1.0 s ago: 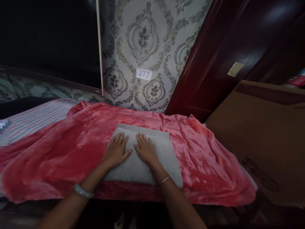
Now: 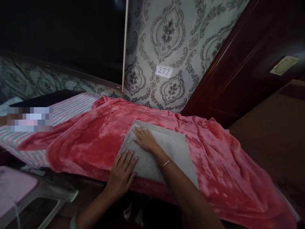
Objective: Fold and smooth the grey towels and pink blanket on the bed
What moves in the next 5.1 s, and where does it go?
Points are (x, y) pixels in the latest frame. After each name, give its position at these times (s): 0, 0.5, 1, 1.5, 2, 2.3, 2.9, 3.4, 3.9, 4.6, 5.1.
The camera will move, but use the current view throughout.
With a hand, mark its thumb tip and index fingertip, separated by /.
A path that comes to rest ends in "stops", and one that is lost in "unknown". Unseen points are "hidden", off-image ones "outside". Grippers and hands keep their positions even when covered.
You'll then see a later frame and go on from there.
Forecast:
left hand: (132, 170)/(138, 158) (134, 170)/(138, 158) (129, 169)/(133, 156) (129, 168)/(133, 155) (137, 149)/(140, 143) (149, 139)/(150, 131) (144, 134)/(143, 126) (143, 134)/(141, 127) (138, 131)/(136, 126) (131, 131)/(134, 125) (132, 130)/(135, 124)
right hand: (134, 139)/(132, 130) (139, 134)/(140, 126) (154, 153)/(157, 143) (146, 170)/(148, 154) (179, 161)/(181, 151) (157, 144)/(158, 135) (173, 141)/(177, 135) (155, 134)/(157, 128) (171, 135)/(176, 131) (153, 131)/(155, 126) (179, 140)/(182, 134)

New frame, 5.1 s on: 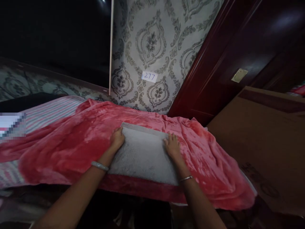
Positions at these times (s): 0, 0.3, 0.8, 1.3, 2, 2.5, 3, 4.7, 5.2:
folded grey towel: (144, 153) (144, 153) (144, 153) (144, 153) (144, 153) (144, 153) (144, 153) (141, 153) (148, 134)
left hand: (121, 133)/(123, 127) (121, 134)/(123, 126) (119, 144)/(121, 134) (118, 149)/(122, 141) (115, 159)/(122, 150) (111, 164)/(118, 155) (106, 174)/(113, 166) unknown
right hand: (165, 139)/(168, 134) (138, 154)/(140, 144) (132, 153)/(134, 142) (151, 164)/(153, 152) (117, 178)/(118, 160) (136, 170)/(135, 155) (125, 154)/(127, 143) (167, 139)/(168, 136) (177, 123)/(176, 124)

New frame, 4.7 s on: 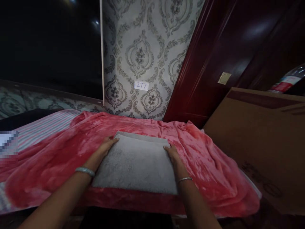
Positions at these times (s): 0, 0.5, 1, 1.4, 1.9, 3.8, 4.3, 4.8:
folded grey towel: (138, 162) (141, 142) (135, 153) (132, 169) (139, 175) (176, 166) outside hidden
right hand: (164, 145)/(165, 142) (170, 128)/(170, 129) (172, 164)/(171, 163) (182, 183)/(175, 175) (190, 171)/(184, 168) (188, 203)/(181, 186) unknown

